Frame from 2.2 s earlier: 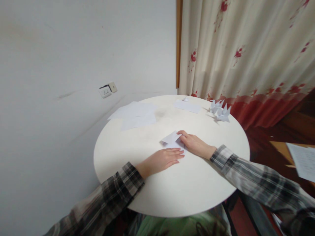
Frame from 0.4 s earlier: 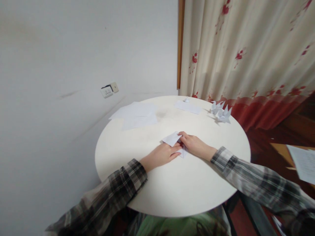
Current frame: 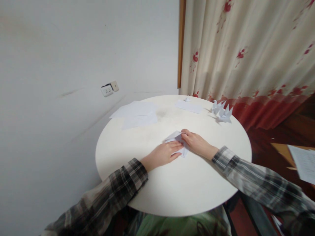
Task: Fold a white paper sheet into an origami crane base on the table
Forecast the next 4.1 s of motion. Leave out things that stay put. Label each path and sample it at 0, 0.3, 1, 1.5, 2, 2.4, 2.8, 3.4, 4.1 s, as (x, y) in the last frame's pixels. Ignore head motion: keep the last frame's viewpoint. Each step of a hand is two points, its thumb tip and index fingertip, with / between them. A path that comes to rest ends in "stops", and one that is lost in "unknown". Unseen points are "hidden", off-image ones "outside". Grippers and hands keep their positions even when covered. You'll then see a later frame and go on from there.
left hand: (181, 154)/(185, 148) (181, 155)/(185, 149) (178, 154)/(183, 149) (183, 154)/(184, 149) (183, 156)/(184, 150) (182, 155)/(184, 150) (183, 155)/(185, 148) (181, 163)/(185, 158) (178, 146)/(179, 144)
right hand: (185, 141)/(182, 140) (183, 143)/(180, 142) (189, 137)/(187, 135) (181, 140)/(185, 140) (184, 138)/(184, 139) (184, 137)/(184, 137) (182, 142)/(187, 140) (182, 143)/(185, 139) (180, 148)/(186, 140)

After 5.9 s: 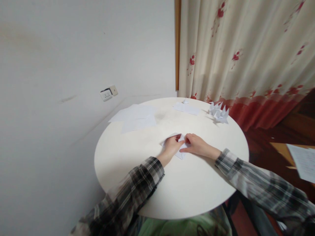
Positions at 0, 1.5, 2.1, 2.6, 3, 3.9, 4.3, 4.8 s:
right hand: (180, 151)/(186, 143) (181, 151)/(187, 144) (181, 151)/(187, 144) (181, 151)/(187, 144) (181, 151)/(187, 145) (181, 151)/(187, 145) (182, 144)/(187, 143) (182, 143)/(187, 141)

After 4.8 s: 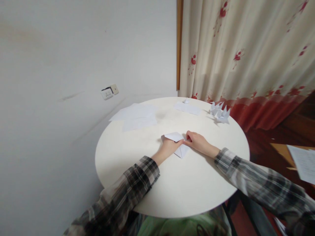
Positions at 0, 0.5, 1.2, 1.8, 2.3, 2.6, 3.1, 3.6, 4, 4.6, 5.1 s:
left hand: (182, 140)/(182, 138) (182, 140)/(182, 139) (183, 140)/(183, 139) (179, 140)/(184, 138) (179, 139)/(182, 137) (180, 139)/(182, 137) (179, 139)/(182, 137) (179, 139)/(181, 138) (178, 139)/(181, 138) (178, 138)/(180, 136) (179, 149)/(185, 146)
right hand: (182, 142)/(187, 140) (182, 142)/(187, 140) (182, 142)/(186, 141) (183, 143)/(186, 141) (182, 143)/(187, 141) (183, 143)/(187, 141) (182, 143)/(187, 141) (182, 143)/(187, 141) (178, 149)/(186, 141) (177, 155)/(185, 143) (177, 155)/(185, 144)

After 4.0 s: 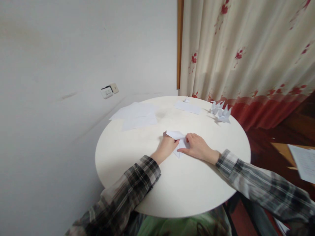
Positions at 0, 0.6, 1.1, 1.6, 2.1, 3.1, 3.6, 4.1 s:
left hand: (179, 139)/(181, 138) (178, 138)/(181, 136) (180, 149)/(185, 146) (179, 153)/(187, 148) (180, 155)/(188, 150) (179, 144)/(181, 142) (181, 141)/(184, 141) (178, 140)/(181, 139)
right hand: (179, 150)/(186, 142) (177, 156)/(185, 144) (177, 156)/(185, 144) (183, 140)/(185, 135) (184, 139)/(184, 134) (183, 145)/(184, 135) (181, 147)/(184, 135) (179, 150)/(183, 135)

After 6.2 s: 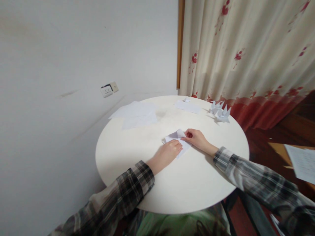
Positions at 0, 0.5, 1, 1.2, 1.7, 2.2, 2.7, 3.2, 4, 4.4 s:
right hand: (181, 138)/(186, 138) (183, 138)/(185, 138) (186, 137)/(185, 139) (187, 137)/(185, 138) (184, 135)/(186, 137) (190, 133)/(189, 132) (189, 134)/(188, 133) (182, 142)/(179, 134) (182, 139)/(177, 134) (183, 136)/(179, 131)

